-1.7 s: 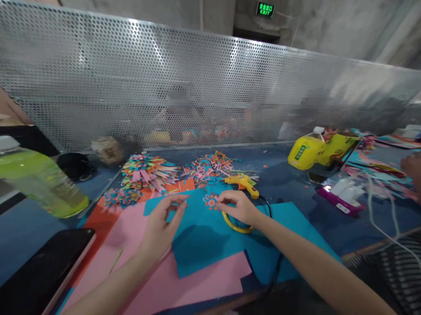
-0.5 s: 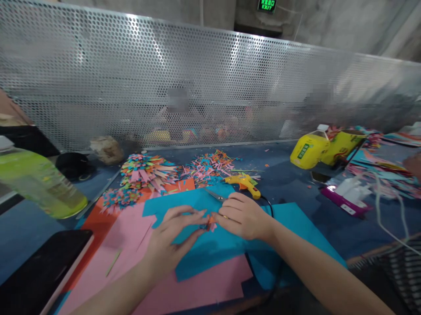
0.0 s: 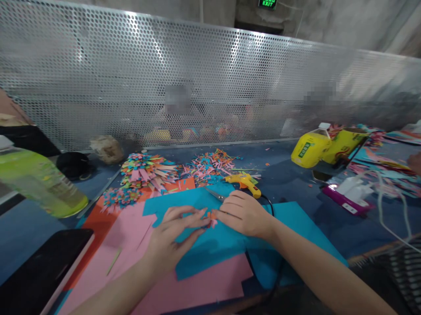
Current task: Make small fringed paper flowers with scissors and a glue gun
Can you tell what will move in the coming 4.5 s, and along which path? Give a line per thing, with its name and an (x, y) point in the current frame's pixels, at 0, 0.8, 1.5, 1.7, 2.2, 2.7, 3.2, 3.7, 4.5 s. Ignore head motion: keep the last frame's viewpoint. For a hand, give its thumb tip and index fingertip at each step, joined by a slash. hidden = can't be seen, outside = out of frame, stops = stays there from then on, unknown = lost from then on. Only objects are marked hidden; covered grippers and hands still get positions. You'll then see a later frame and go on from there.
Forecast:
left hand: (198, 227)/(208, 218) (191, 221)/(192, 202) (195, 226)/(202, 220) (196, 227)/(203, 223) (198, 230)/(205, 224) (197, 228)/(208, 219) (198, 229)/(204, 209) (194, 222)/(197, 198) (194, 214)/(198, 198)
right hand: (220, 216)/(215, 214) (220, 215)/(215, 213) (221, 217)/(215, 213) (221, 217)/(215, 213) (221, 217)/(215, 213) (221, 217)/(216, 214) (220, 218)/(214, 215) (216, 221)/(214, 223) (214, 224)/(214, 228)

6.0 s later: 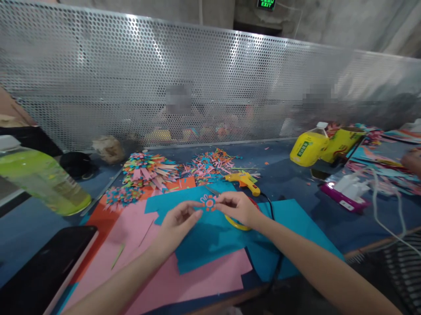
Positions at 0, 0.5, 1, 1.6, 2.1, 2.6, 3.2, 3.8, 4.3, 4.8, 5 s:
small orange, pink and blue paper flower: (209, 203) (205, 213) (206, 218) (206, 218) (206, 217) (207, 218) (202, 211) (201, 218) (192, 205) (204, 224) (203, 221)
left hand: (199, 209)/(201, 208) (198, 220)/(203, 215) (198, 234)/(204, 226) (198, 236)/(206, 226) (197, 238)/(207, 229) (198, 231)/(207, 225) (201, 210)/(199, 216) (201, 213)/(200, 221) (192, 209)/(195, 206) (205, 219)/(201, 225) (204, 219)/(196, 213)
right hand: (214, 207)/(214, 210) (213, 209)/(214, 222) (208, 218)/(217, 229) (209, 220)/(215, 230) (210, 222)/(215, 232) (210, 218)/(218, 231) (216, 210)/(209, 205) (218, 207)/(207, 192) (221, 201)/(211, 188) (222, 200)/(214, 186) (220, 204)/(212, 188)

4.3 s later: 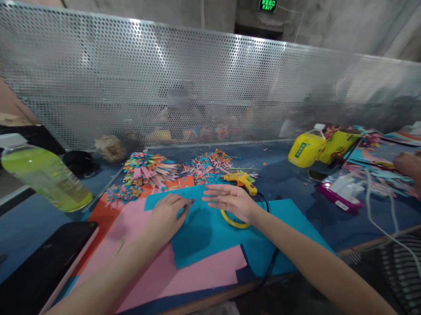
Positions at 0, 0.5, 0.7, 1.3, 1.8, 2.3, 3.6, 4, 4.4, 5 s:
small orange, pink and blue paper flower: (190, 202) (201, 221) (201, 218) (199, 214) (199, 216) (199, 216) hidden hidden hidden (200, 214)
left hand: (190, 207)/(193, 204) (203, 216)/(198, 222) (201, 217)/(194, 211) (198, 210)/(194, 201) (210, 218)/(212, 208) (191, 201)/(188, 196) (206, 215)/(207, 200) (207, 218)/(211, 209) (205, 221)/(209, 214) (195, 216)/(198, 214)
right hand: (218, 198)/(209, 186) (219, 198)/(211, 184) (217, 201)/(210, 186) (221, 193)/(212, 182) (211, 200)/(201, 190) (215, 195)/(211, 194) (218, 198)/(209, 191) (213, 202)/(207, 200) (203, 221)/(196, 203) (226, 190)/(222, 195)

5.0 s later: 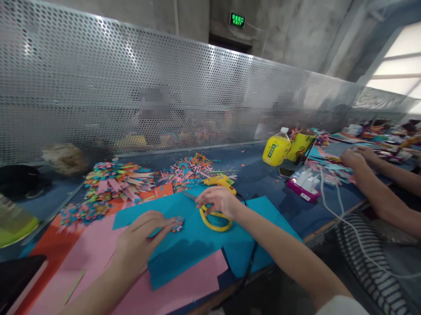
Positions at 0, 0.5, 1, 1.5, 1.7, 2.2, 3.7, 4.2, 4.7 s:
left hand: (172, 227)/(176, 224) (171, 230)/(182, 225) (175, 229)/(186, 220) (182, 229)/(185, 215) (180, 228)/(183, 215) (170, 217)/(156, 194) (163, 210)/(164, 203) (166, 219)/(168, 204) (175, 225)/(175, 207)
right hand: (204, 195)/(200, 200) (185, 220)/(175, 213) (187, 228)/(179, 220) (187, 226)/(181, 215) (185, 224)/(177, 210) (213, 176)/(211, 173) (307, 238)/(308, 228) unknown

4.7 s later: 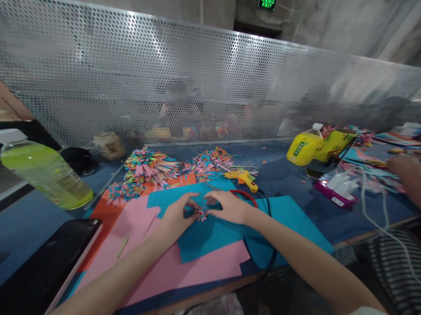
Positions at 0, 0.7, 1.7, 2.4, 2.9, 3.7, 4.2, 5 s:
small orange, pink and blue paper flower: (202, 214) (205, 211) (207, 211) (207, 209) stops
right hand: (207, 214)/(203, 200) (206, 215)/(207, 211) (206, 213)/(208, 211) (208, 212)/(211, 210) stops

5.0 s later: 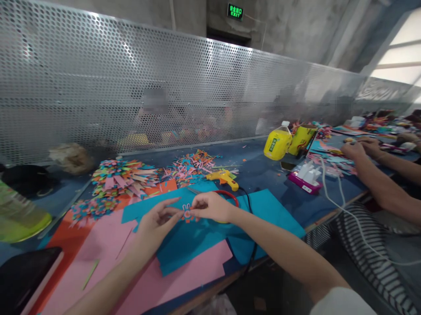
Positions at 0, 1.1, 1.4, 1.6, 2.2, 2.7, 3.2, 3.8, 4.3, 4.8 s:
small orange, pink and blue paper flower: (188, 214) (186, 215) (187, 215) (187, 215) (188, 216) (187, 214) (187, 211) (185, 215) (188, 208) (183, 225)
left hand: (182, 212)/(178, 201) (182, 212)/(180, 201) (183, 212)/(181, 202) (183, 213)/(181, 202) (184, 218)/(182, 205) (183, 214)/(182, 204) (177, 211)/(177, 199) (180, 216)/(178, 202) (145, 211)/(145, 206) (168, 219)/(177, 203)
right hand: (188, 216)/(192, 214) (186, 216)/(187, 212) (187, 213)/(189, 212) (187, 213)/(190, 213) (188, 215)/(192, 214) (186, 216)/(192, 214) (187, 212)/(194, 213) (186, 215)/(193, 217) (192, 208)/(192, 210) (193, 224)/(185, 221)

